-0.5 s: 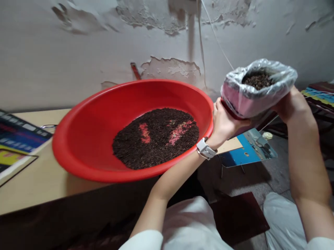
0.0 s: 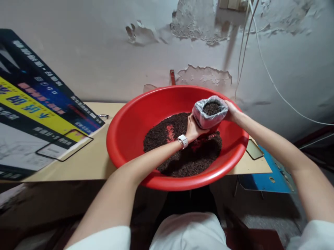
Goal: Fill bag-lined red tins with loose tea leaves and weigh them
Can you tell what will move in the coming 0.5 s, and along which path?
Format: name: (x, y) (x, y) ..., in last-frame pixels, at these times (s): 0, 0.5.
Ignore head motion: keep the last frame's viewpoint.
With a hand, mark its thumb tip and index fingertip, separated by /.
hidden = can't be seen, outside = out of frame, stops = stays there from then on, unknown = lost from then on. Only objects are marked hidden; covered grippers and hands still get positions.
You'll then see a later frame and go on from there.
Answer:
bag-lined red tin of tea leaves: (210, 116) (205, 126)
left hand: (209, 132)/(197, 116) (202, 139)/(198, 130)
right hand: (217, 98)/(212, 108) (212, 116)/(215, 116)

